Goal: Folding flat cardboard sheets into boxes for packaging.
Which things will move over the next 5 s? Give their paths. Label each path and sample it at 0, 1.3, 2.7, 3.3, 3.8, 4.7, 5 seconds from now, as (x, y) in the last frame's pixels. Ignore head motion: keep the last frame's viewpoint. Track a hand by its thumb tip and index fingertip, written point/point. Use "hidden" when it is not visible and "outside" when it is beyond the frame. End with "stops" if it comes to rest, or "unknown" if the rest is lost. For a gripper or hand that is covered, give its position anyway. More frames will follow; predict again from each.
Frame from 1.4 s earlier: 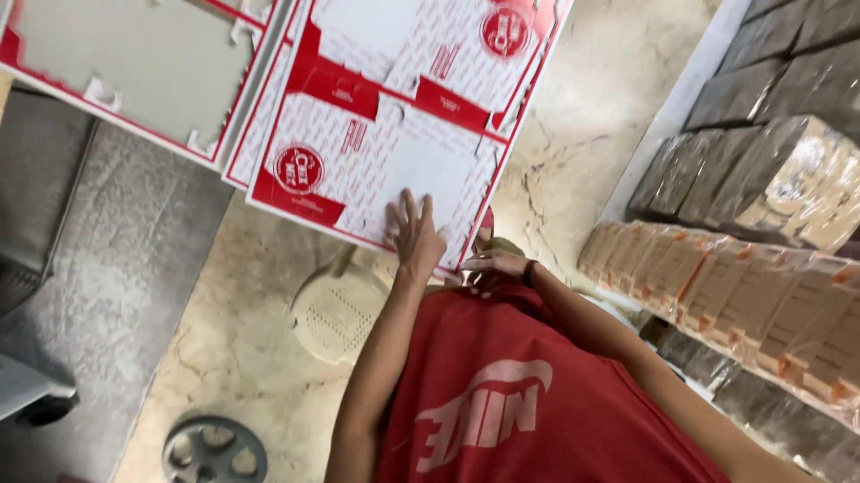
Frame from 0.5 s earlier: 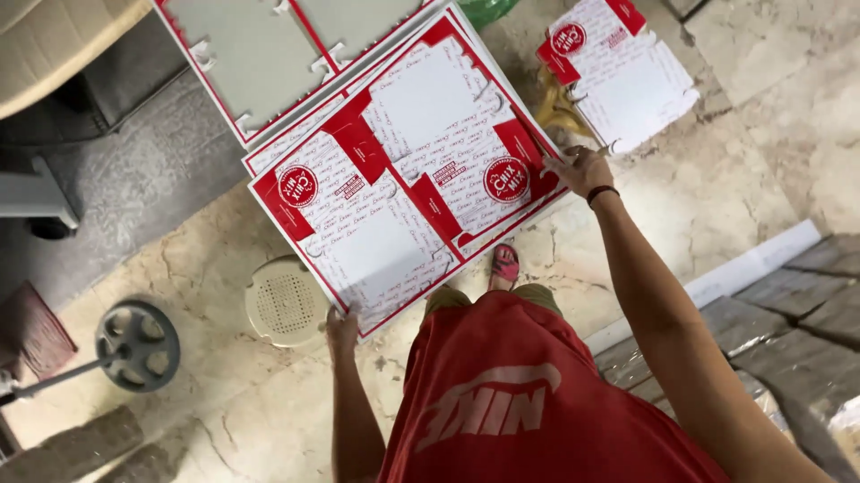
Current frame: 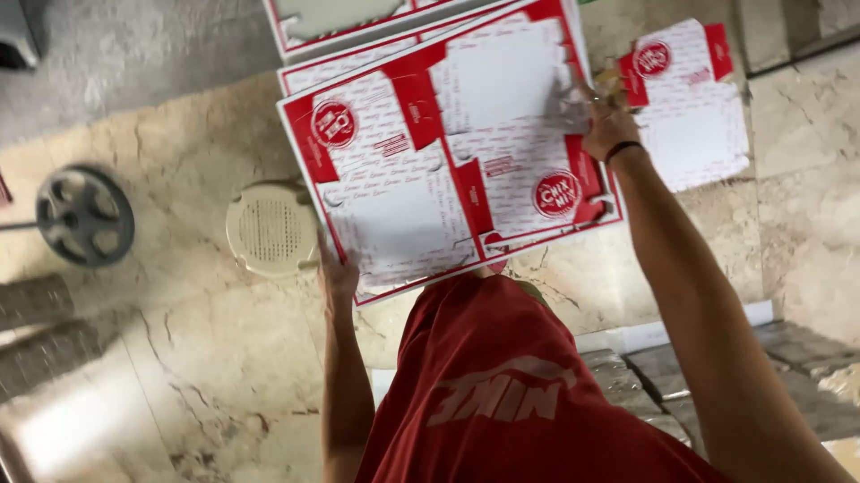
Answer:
red and white die-cut cardboard sheet frame: (450, 148) (447, 148) outside outside outside outside outside
bunch of red and white flat box blanks: hidden (394, 173) (396, 197) stops
left hand: (357, 241)/(321, 221) (315, 203)/(324, 163) outside outside outside (257, 19)/outside (365, 228)/(339, 218)
right hand: (586, 127)/(585, 97) (649, 110)/(637, 89) outside outside unknown

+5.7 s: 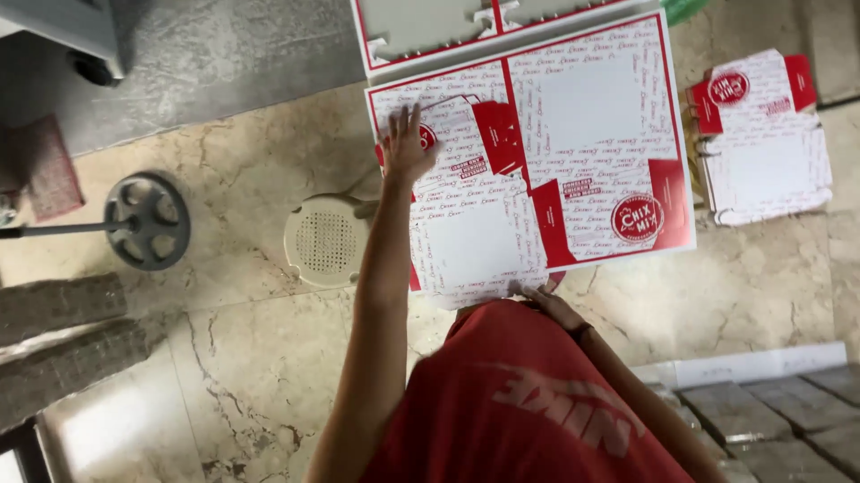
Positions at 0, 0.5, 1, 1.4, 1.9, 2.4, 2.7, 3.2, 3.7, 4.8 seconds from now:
bunch of red and white flat box blanks: (464, 201) (485, 208) (477, 220) (467, 191) (477, 201) (506, 159) (565, 139) (760, 148) (751, 128) (759, 133)
left hand: (443, 145)/(420, 105) (399, 149)/(411, 134) (409, 190)/(383, 156) (371, 208)/(359, 189) (376, 218)/(365, 201) (410, 167)/(385, 134) (456, 127)/(452, 87) (753, 43)/(772, 24) (749, 61)/(742, 48) (442, 148)/(410, 129)
right hand: (536, 277)/(520, 287) (571, 264)/(578, 254) (588, 199)/(591, 199) (553, 159)/(566, 142) (573, 172)/(591, 159) (617, 187)/(641, 165) (676, 186)/(700, 162) (795, 231)/(803, 233) (779, 191)/(774, 212) (673, 227)/(687, 221)

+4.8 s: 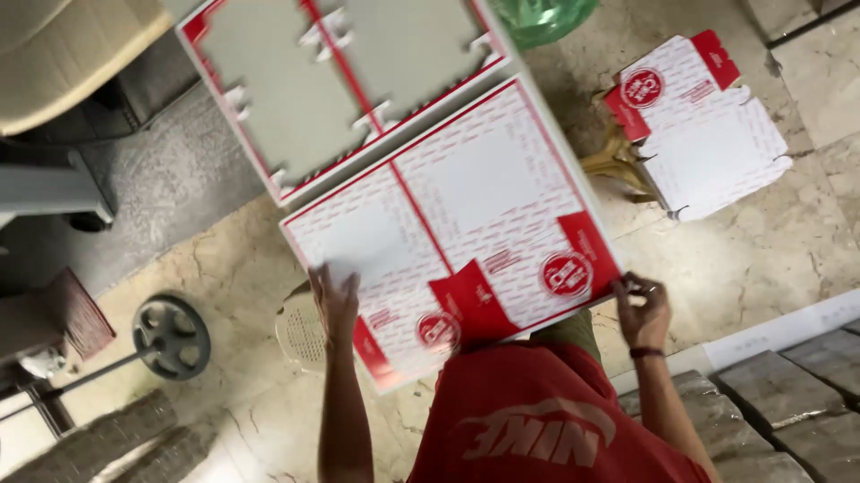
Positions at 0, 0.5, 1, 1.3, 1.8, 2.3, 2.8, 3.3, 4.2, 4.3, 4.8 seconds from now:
red and white printed cardboard sheet: (443, 248) (443, 248) (443, 248) (443, 248) (443, 248) (448, 258) (448, 264) (440, 268) (437, 277) (435, 273) (444, 274)
left hand: (359, 276)/(327, 264) (312, 231)/(306, 215) (321, 233)/(308, 218) (318, 241)/(277, 224) (371, 360)/(350, 350) (384, 388)/(370, 379) (398, 395)/(368, 392) (556, 288)/(552, 226) (564, 240)/(538, 189) (534, 244)/(536, 188) (553, 241)/(550, 198)
right hand: (614, 286)/(627, 276) (608, 283)/(634, 282) (599, 289)/(632, 279) (579, 283)/(599, 275) (595, 282)/(603, 278) (602, 314)/(610, 306) (604, 308)/(610, 308) (591, 307)/(626, 323) (589, 225)/(591, 252) (585, 222)/(583, 256) (564, 227)/(564, 238)

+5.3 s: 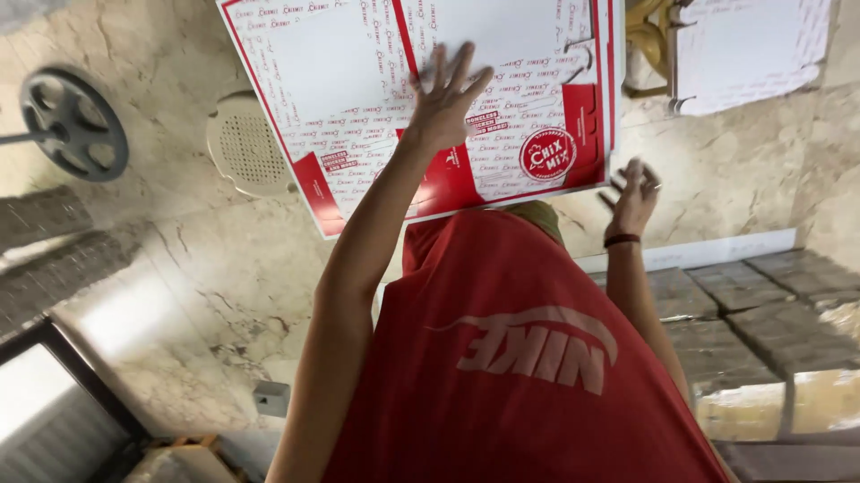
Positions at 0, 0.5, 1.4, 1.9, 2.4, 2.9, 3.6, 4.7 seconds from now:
red and white printed cardboard sheet: (423, 81) (425, 108) (420, 106) (421, 106) (418, 93) (428, 117) (417, 107) (386, 86)
left hand: (466, 125)/(495, 66) (479, 151)/(499, 73) (408, 200)/(418, 136) (393, 183)/(422, 133) (402, 139)/(441, 91) (402, 166)/(396, 111) (329, 221)/(354, 223) (303, 179)/(309, 176)
right hand: (634, 162)/(629, 169) (479, 190)/(470, 193) (408, 209)/(417, 215) (407, 211)/(410, 213) (431, 193)/(423, 191) (443, 198)/(447, 195) (358, 201)/(384, 202) (315, 173)/(329, 165)

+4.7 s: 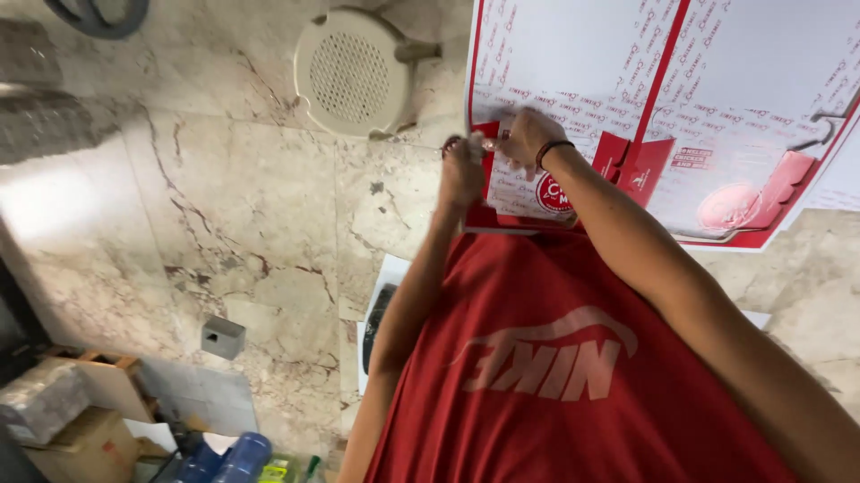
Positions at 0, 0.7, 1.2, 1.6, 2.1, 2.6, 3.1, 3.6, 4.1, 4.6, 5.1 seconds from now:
red and white printed cardboard sheet: (656, 94) (658, 81) (649, 103) (652, 102) (668, 98) (650, 111) (644, 106) (655, 94) (654, 88) stops
left hand: (486, 151)/(488, 148) (485, 126)/(484, 127) (473, 105)/(469, 124) (488, 101)/(494, 120) (480, 77)/(501, 97) (469, 174)/(473, 175) (477, 198)/(479, 188) (617, 117)/(602, 40) (573, 117)/(603, 34) (588, 117)/(604, 32) (607, 127)/(604, 117)
right hand: (492, 147)/(500, 142) (488, 113)/(508, 132) (487, 107)/(501, 123) (501, 118)/(507, 135) (499, 117)/(501, 117) (599, 159)/(618, 160) (607, 172)/(610, 190) (639, 152)/(611, 166) (646, 143)/(640, 162) (665, 141)/(660, 169) (641, 138)/(619, 161)

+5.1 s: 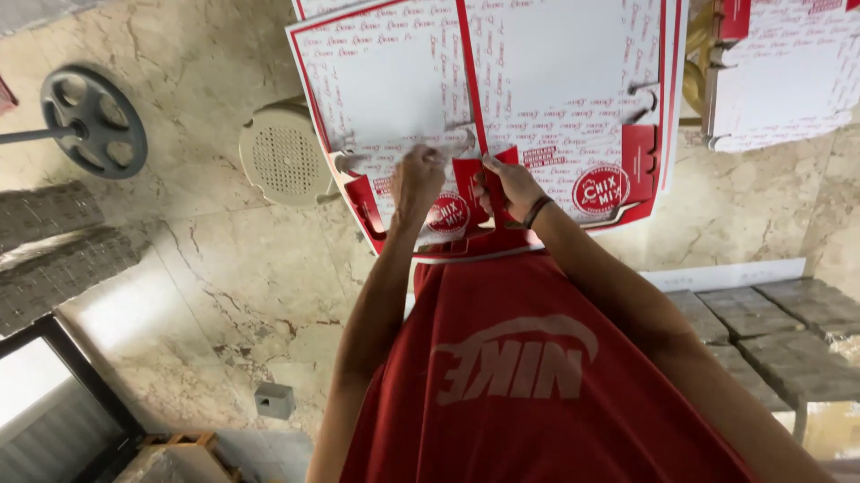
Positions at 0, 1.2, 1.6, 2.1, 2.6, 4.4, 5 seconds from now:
red and white printed cardboard sheet: (476, 107) (479, 108) (479, 103) (485, 112) (481, 102) (462, 147) (450, 184)
left hand: (445, 155)/(447, 146) (493, 137)/(510, 176) (494, 128)/(504, 154) (504, 130)/(510, 146) (495, 145)/(506, 149) (367, 75)/(355, 52) (307, 235)/(313, 212)
right hand: (481, 155)/(473, 179) (496, 139)/(518, 157) (493, 110)/(513, 135) (491, 107)/(512, 133) (491, 134)/(510, 146) (466, 240)/(468, 235) (503, 259)/(509, 250)

